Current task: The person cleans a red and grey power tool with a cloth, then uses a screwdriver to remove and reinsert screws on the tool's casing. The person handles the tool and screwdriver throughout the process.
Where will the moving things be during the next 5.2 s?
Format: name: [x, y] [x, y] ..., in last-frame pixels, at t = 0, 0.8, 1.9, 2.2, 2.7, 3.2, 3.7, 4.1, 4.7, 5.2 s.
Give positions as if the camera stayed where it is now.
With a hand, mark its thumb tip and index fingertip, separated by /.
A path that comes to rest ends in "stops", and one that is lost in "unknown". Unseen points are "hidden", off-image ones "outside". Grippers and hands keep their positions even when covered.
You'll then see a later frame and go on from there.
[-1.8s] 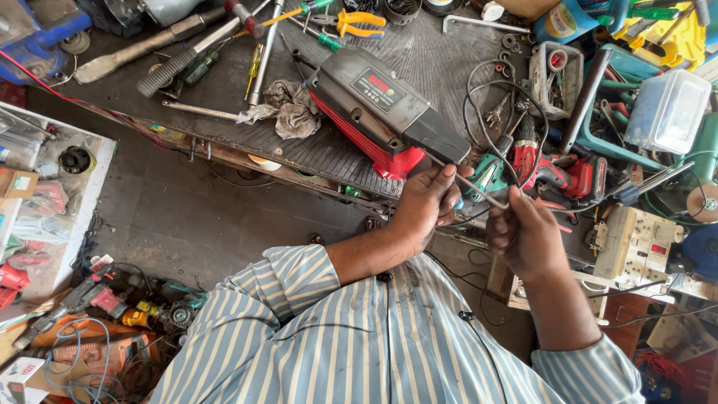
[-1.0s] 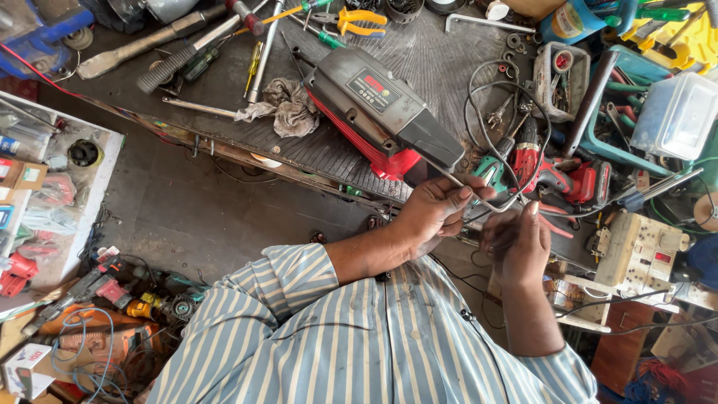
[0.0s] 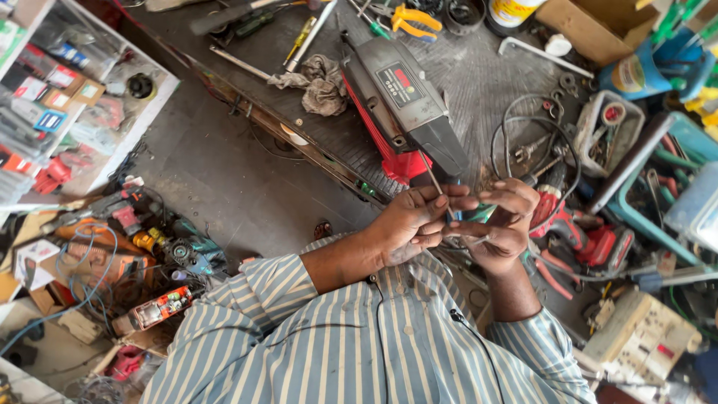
silver L-shaped hex key: [444, 198] [435, 191] [438, 188] [440, 186] [424, 228] [451, 229] [463, 231] [477, 212] [458, 183] [452, 181]
small black screw: hidden hidden hidden hidden [372, 212] [401, 213] [429, 218] [450, 172] [429, 138] hidden
left hand: [442, 197]/[463, 192] [423, 179]/[445, 183] [428, 183]/[444, 179] [423, 180]/[432, 183] [364, 197]/[366, 182] [392, 214]/[399, 178] [437, 220]/[442, 196] [451, 182]/[466, 170] [458, 180]/[433, 139] [452, 185]/[471, 161]
right hand: [444, 232]/[455, 228] [443, 227]/[443, 224] [449, 221]/[453, 219] [440, 213]/[464, 215] [457, 243]/[468, 245] [480, 237]/[487, 242] [480, 239]/[471, 232] [485, 232]/[489, 224] [463, 196]/[471, 185] [462, 205]/[468, 191]

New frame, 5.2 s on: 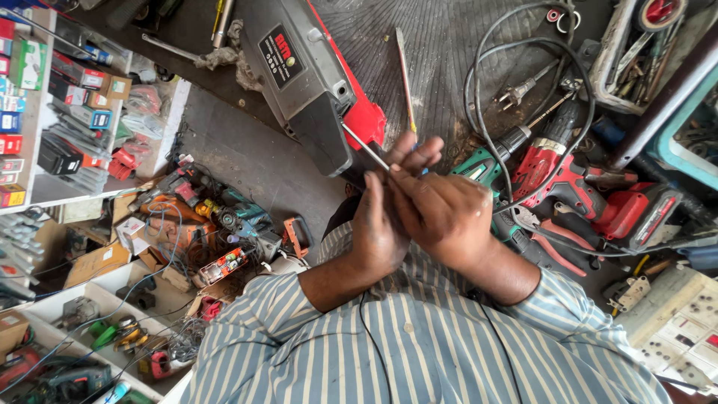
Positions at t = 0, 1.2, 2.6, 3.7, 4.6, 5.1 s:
silver L-shaped hex key: [381, 162] [390, 179] [370, 181] [365, 181] [364, 179] [369, 177]
left hand: [368, 173]/[404, 133] [371, 180]/[402, 177] [407, 211]/[387, 214] [394, 217]/[397, 209] [386, 212]/[396, 196] [397, 209]/[392, 209]
right hand: [398, 189]/[400, 173] [399, 203]/[390, 190] [361, 181]/[374, 174] [366, 189]/[356, 181] [367, 187]/[357, 176] [355, 186]/[370, 178]

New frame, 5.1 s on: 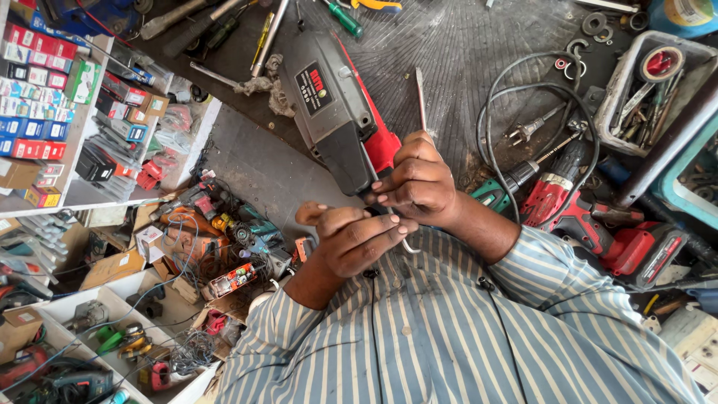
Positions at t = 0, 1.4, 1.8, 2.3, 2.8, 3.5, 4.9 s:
silver L-shaped hex key: [385, 199] [385, 195] [411, 225] [421, 211] [450, 212] [432, 217] [411, 206]
left hand: [409, 230]/[404, 229] [414, 251]/[411, 251] [407, 214]/[412, 209] [402, 194]/[414, 190] [421, 203]/[422, 186] [419, 206]/[420, 190] [410, 192]/[410, 187]
right hand: [371, 206]/[385, 199] [377, 202]/[392, 194] [424, 229]/[433, 223] [438, 233]/[427, 230] [450, 246]/[468, 234] [428, 253]/[451, 258] [435, 248]/[433, 238]

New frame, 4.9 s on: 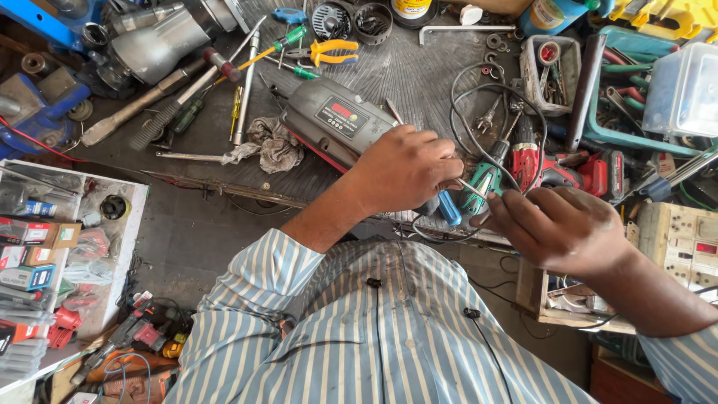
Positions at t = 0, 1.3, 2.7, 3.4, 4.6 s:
silver L-shaped hex key: [463, 184] [462, 187] [461, 191] [457, 191] [439, 204]
left hand: [449, 178]/[448, 174] [444, 173]/[449, 172] [405, 159]/[402, 138] [400, 183]/[407, 134] [388, 177]/[396, 174]
right hand: [498, 209]/[498, 198] [470, 214]/[474, 222] [502, 191]/[485, 221] [494, 194]/[480, 221] [465, 224]/[479, 229]

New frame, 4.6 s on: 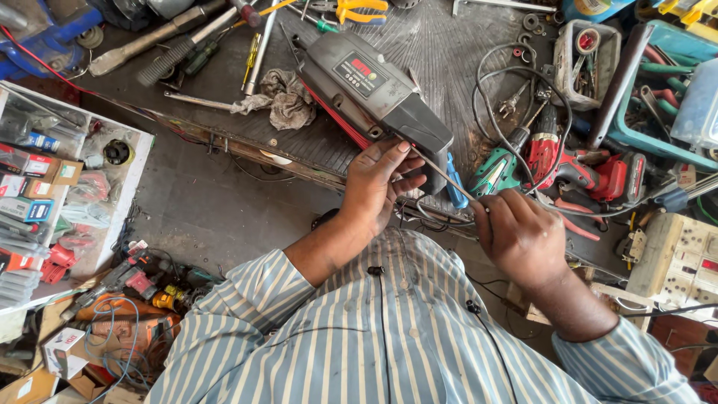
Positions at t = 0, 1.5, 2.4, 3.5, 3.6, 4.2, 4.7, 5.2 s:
silver L-shaped hex key: [449, 181] [472, 175] [470, 172] [449, 169] [447, 167] [445, 172] [456, 176] [436, 220]
left hand: [400, 147]/[409, 146] [446, 163]/[457, 153] [454, 156]/[465, 156] [434, 162]/[450, 151] [432, 161]/[449, 150] [435, 163]/[451, 157] [442, 158]/[452, 146] [402, 214]/[413, 221]
right hand: [474, 204]/[487, 211] [505, 196]/[514, 218] [484, 203]/[514, 202] [498, 215]/[487, 197] [498, 214]/[479, 200] [509, 209]/[482, 201] [511, 206]/[484, 183] [464, 229]/[455, 228]

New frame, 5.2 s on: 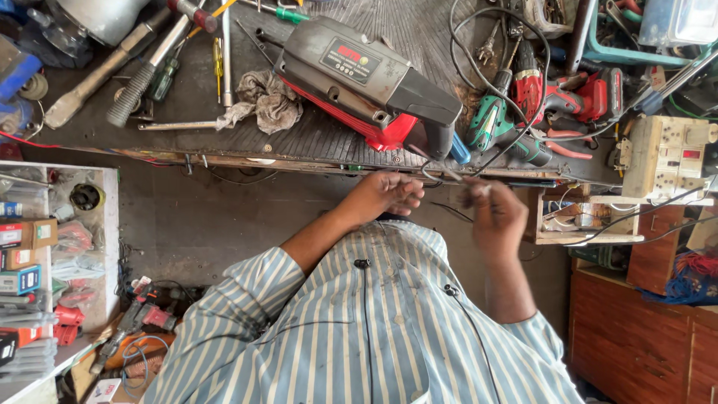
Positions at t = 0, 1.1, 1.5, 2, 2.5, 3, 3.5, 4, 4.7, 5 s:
silver L-shaped hex key: [449, 182] [441, 171] [445, 161] [462, 164] [454, 162] [457, 161] [457, 163] [455, 158] [449, 159] [445, 156]
left hand: [410, 184]/[420, 187] [415, 152]/[424, 155] [439, 163]/[453, 150] [455, 147]/[453, 154] [451, 148]/[454, 152] [453, 146]/[459, 149] [455, 144]/[461, 153] [447, 146]/[456, 152] [398, 148]/[399, 142] [421, 103]/[413, 46]
right hand: [478, 183]/[468, 184] [463, 200]/[465, 183] [483, 165]/[463, 192] [481, 189]/[504, 163] [482, 185]/[489, 179] [480, 181]/[496, 184] [469, 192]/[491, 179] [487, 161]/[484, 172] [473, 171]/[475, 160] [476, 172]/[475, 162]

